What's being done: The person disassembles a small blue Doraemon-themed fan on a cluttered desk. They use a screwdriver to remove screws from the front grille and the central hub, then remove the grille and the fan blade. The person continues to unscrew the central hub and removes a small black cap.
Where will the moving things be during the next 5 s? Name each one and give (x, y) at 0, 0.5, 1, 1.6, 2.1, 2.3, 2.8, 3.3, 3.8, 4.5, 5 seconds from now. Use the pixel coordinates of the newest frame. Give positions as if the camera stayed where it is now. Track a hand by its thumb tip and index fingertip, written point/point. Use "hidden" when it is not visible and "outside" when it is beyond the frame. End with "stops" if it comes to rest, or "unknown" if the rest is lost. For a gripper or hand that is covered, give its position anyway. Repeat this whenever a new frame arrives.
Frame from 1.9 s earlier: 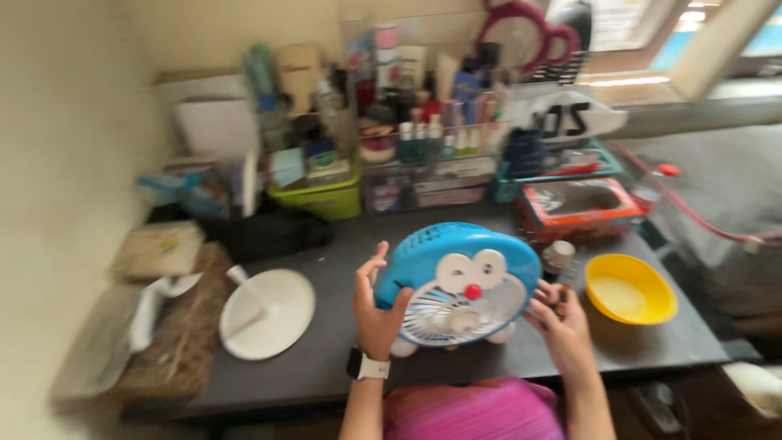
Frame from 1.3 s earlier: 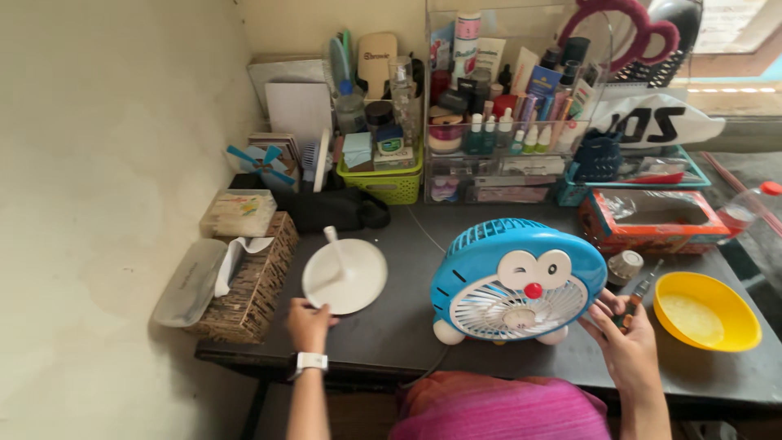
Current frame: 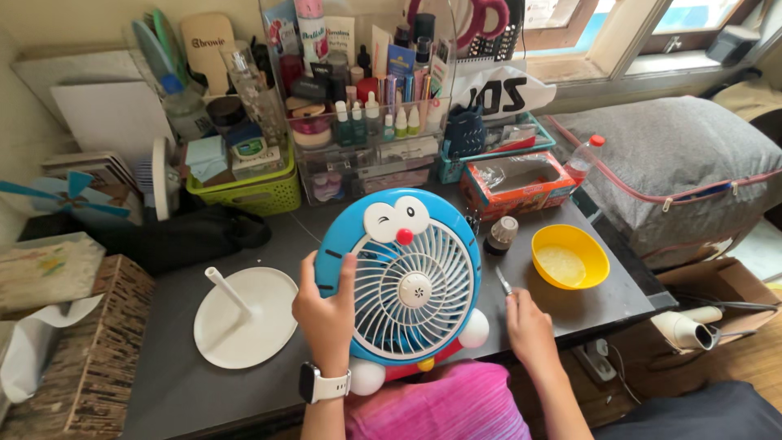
blue Doraemon fan: (401, 284) (406, 281) (414, 283) stops
green and orange screwdriver: (507, 288) (503, 310) stops
white round hub cap: (414, 290) (414, 290) (428, 297) (434, 298) (436, 298) (434, 299) (436, 300) (435, 299) (432, 301) (472, 321) (461, 351)
left hand: (352, 256)/(331, 253) (359, 254)/(338, 247) (366, 256)/(347, 247) stops
right hand: (508, 295)/(511, 295) (495, 287)/(507, 283) (417, 308)/(439, 284) (437, 318)/(445, 285) (426, 318)/(445, 282) (433, 327)/(430, 292) (432, 323)/(444, 292) (425, 315)/(447, 282) (436, 323)/(431, 296) (489, 333)/(478, 297) (475, 362)/(463, 330)

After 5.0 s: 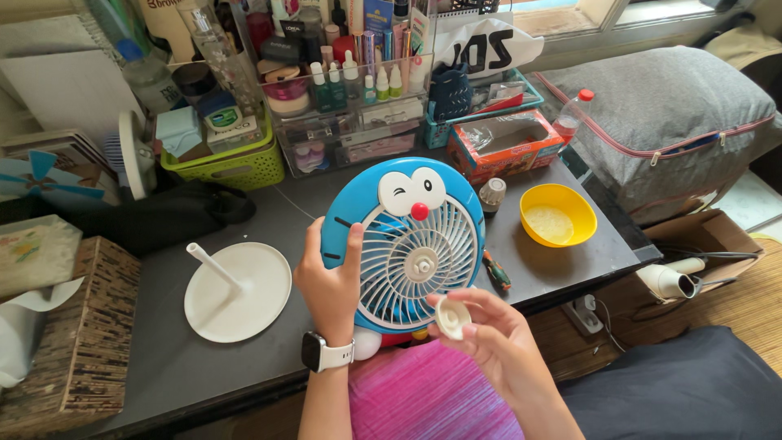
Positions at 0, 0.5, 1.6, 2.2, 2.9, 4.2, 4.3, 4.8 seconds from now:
green and orange screwdriver: (495, 269) (495, 269) (495, 269) (495, 269) hidden (470, 306) (471, 306) (456, 306)
white round hub cap: (452, 318) (355, 388) (197, 299) stops
left hand: (357, 225)/(332, 219) (350, 230)/(332, 225) (337, 233)/(324, 227) (349, 229)/(327, 222) stops
right hand: (466, 328)/(453, 297) (360, 371)/(358, 362) (243, 365)/(225, 349) (415, 284)/(427, 265) (457, 267)/(464, 250) (480, 326)/(491, 302) (479, 327)/(489, 302) (475, 350)/(462, 320)

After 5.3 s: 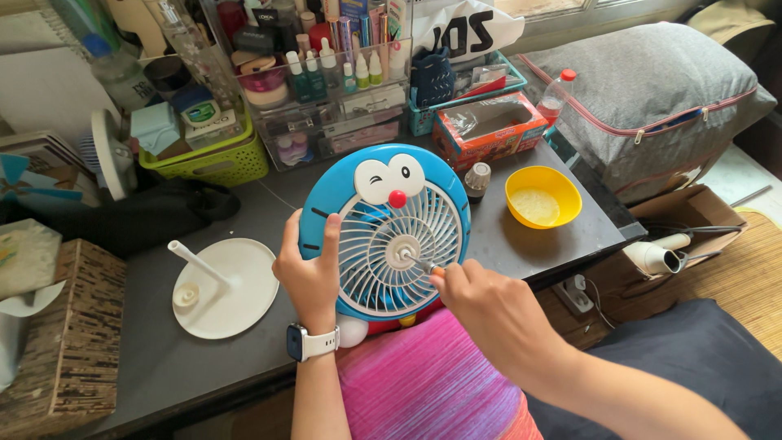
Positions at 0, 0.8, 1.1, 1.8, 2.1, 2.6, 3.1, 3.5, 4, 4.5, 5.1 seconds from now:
left hand: (334, 216)/(314, 210) (336, 216)/(315, 209) (336, 215)/(315, 210) (335, 217)/(312, 211) (335, 217)/(312, 211) (334, 217)/(312, 211) (330, 219)/(309, 214) (328, 219)/(308, 213) (334, 217)/(312, 213) (357, 225)/(316, 212) (358, 224)/(317, 212)
right hand: (440, 290)/(455, 284) (467, 287)/(464, 277) (454, 287)/(446, 271) (427, 277)/(454, 290) (462, 302)/(447, 278) (430, 282)/(455, 293) (436, 303)/(434, 284) (434, 295)/(447, 296) (439, 296)/(449, 290) (430, 296)/(447, 293) (440, 297)/(454, 296)

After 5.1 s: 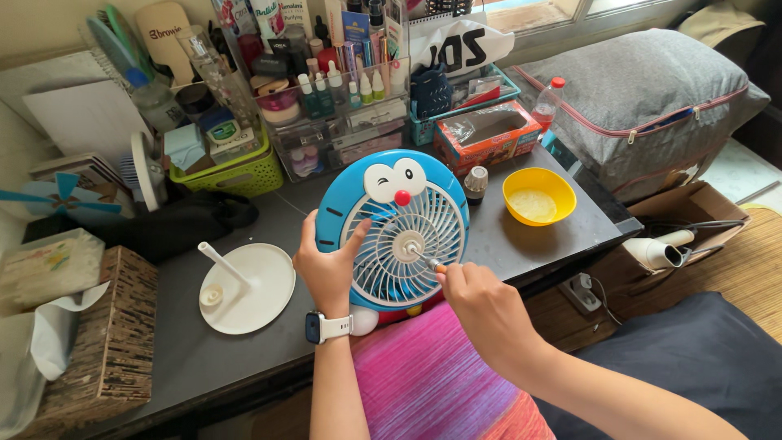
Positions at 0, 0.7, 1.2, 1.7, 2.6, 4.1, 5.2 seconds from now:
green and orange screwdriver: (439, 268) (440, 271) (493, 278) (471, 283) (457, 269) (457, 276) (441, 269)
right hand: (442, 283)/(455, 281) (446, 287)/(460, 289) (477, 287)/(497, 264) (466, 286)/(479, 273) (460, 288)/(465, 276) (452, 305)/(462, 287) (419, 262)/(423, 241)

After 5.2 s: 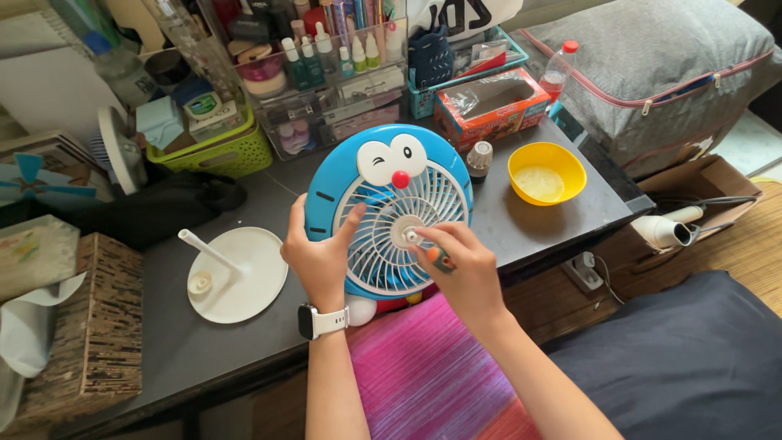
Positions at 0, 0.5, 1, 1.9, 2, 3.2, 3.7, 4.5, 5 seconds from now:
blue Doraemon fan: (391, 219) (387, 215) (384, 202) (376, 218) (376, 217) (361, 226) stops
green and orange screwdriver: (440, 258) (435, 247) (458, 215) (448, 195) (449, 194) (351, 269) (232, 322) (263, 301) (264, 301)
small white hub fastener with screw: (412, 235) (405, 227) (416, 204) (401, 189) (402, 189) (298, 210) (160, 286) hidden hidden
left hand: (361, 203)/(322, 194) (358, 198)/(317, 189) (350, 178)/(315, 176) (315, 183)/(300, 201) (310, 183)/(286, 191) (292, 230)/(285, 218) (152, 304)/(140, 294) (189, 296)/(194, 294) (195, 297)/(195, 297)
right hand: (416, 250)/(420, 227) (409, 238)/(411, 222) (417, 213)/(421, 203) (410, 194)/(410, 192) (411, 193)/(410, 191) (325, 214)/(324, 230) (196, 279)/(196, 291) (229, 283)/(230, 287) (230, 282)/(229, 286)

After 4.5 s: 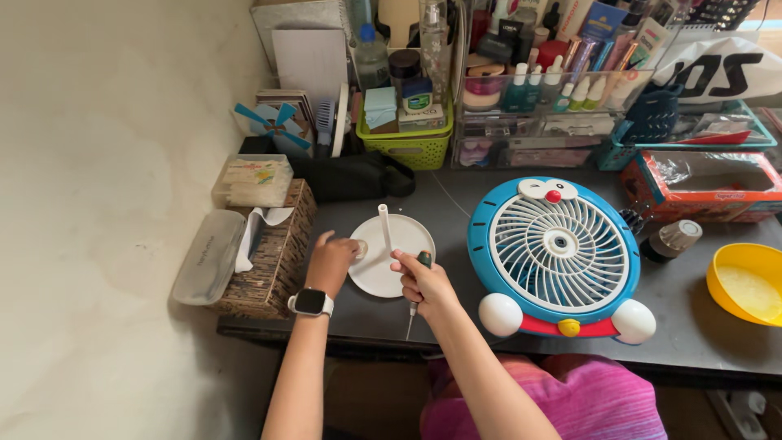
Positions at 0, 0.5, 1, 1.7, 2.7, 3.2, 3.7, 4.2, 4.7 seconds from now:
blue Doraemon fan: (556, 253) (556, 253) (556, 253) (556, 253) (556, 253) (570, 248) (597, 239) (595, 236) (586, 240)
green and orange screwdriver: (418, 281) (419, 282) (417, 283) (415, 284) (555, 268) (671, 259) (635, 273) (613, 264) (689, 258)
left hand: (353, 250)/(356, 251) (357, 253)/(356, 253) (359, 248)/(358, 240) (361, 258)/(360, 254) (462, 248)/(445, 232) (528, 228)/(489, 211) (556, 238)/(513, 207) (560, 240)/(515, 206) (549, 241)/(504, 208)
right hand: (399, 254)/(394, 257) (400, 253)/(394, 256) (397, 259)/(395, 261) (391, 263)/(389, 263) (544, 272)/(537, 265) (644, 258)/(645, 256) (606, 269)/(616, 249) (594, 268)/(609, 246) (648, 256)/(653, 235)

